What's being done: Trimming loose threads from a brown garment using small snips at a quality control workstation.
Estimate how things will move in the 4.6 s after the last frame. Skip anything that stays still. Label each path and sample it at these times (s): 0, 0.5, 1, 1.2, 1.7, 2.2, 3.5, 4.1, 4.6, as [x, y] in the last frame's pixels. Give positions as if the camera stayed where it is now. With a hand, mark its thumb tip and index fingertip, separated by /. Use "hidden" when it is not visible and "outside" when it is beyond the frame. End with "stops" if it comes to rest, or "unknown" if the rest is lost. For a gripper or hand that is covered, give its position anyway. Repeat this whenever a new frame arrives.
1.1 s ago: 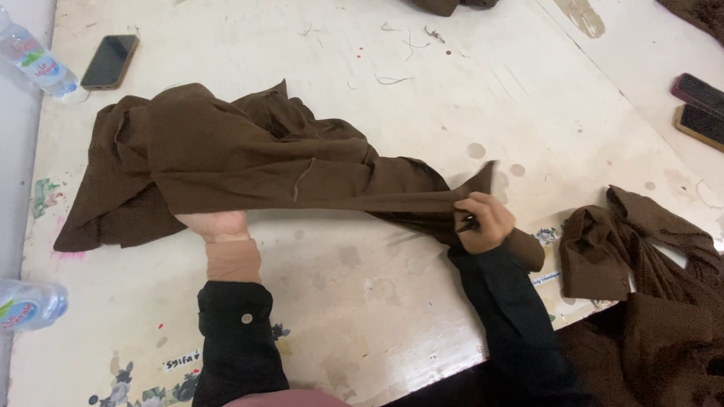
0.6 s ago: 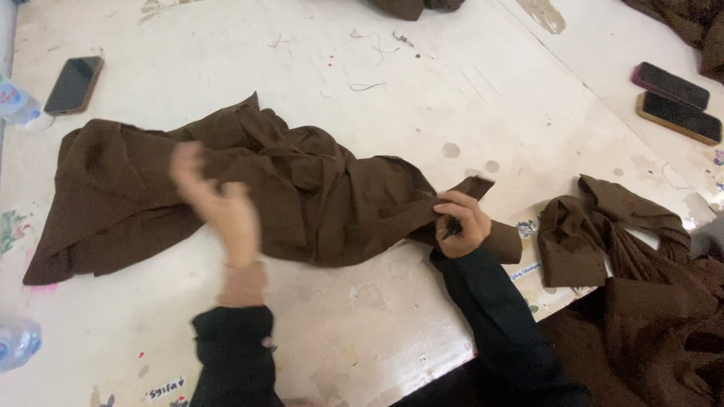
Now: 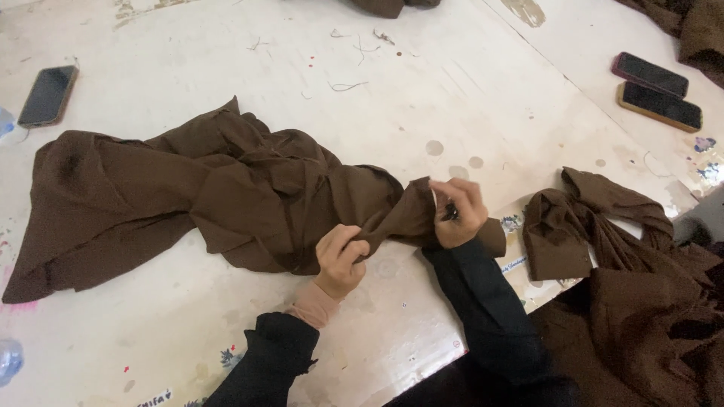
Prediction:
brown long-sleeved garment: [243, 198] [231, 193] [191, 194] [161, 205] [133, 226] [145, 212] [159, 208] [102, 252] [129, 232]
small black thread snips: [449, 211] [407, 228] [431, 222] [422, 215] [380, 236] [380, 237] [459, 120] [492, 121] [292, 260]
left hand: [349, 236]/[367, 252] [317, 206]/[296, 221] [284, 188]/[306, 217] [257, 199]/[305, 202] [221, 192]/[231, 189] [273, 218]/[287, 199] [211, 231]/[188, 184] [46, 263]/[31, 210] [95, 240]/[96, 191]
right hand: [440, 178]/[433, 180] [376, 237]/[378, 228] [405, 187]/[393, 195] [388, 169]/[379, 186] [339, 200]/[330, 215] [328, 213]/[319, 196] [452, 108]/[449, 111] [480, 116]/[477, 97] [250, 280]/[239, 234]

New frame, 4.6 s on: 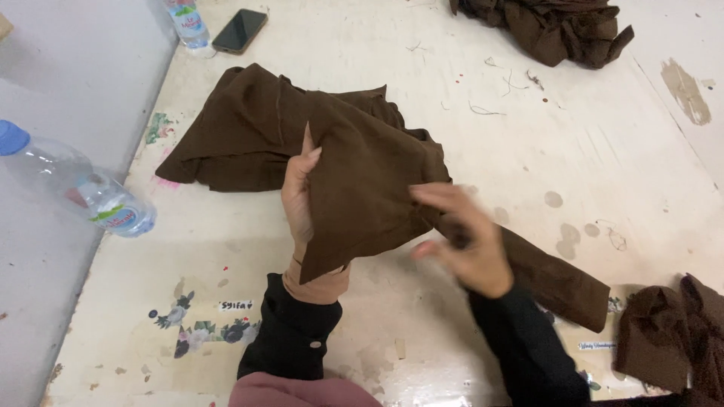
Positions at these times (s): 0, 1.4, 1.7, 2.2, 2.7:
brown long-sleeved garment: [328, 158] [395, 146] [396, 149] [399, 152] [403, 149]
small black thread snips: [457, 236] [552, 234] [576, 235] [570, 234] [551, 245]
left hand: [315, 153]/[315, 118] [469, 222]/[453, 164] [477, 220]/[466, 162] [477, 220]/[467, 169] [478, 223]/[467, 214]
right hand: [413, 238]/[419, 195] [505, 205]/[495, 207] [546, 204]/[531, 223] [530, 222]/[521, 184] [489, 222]/[507, 197]

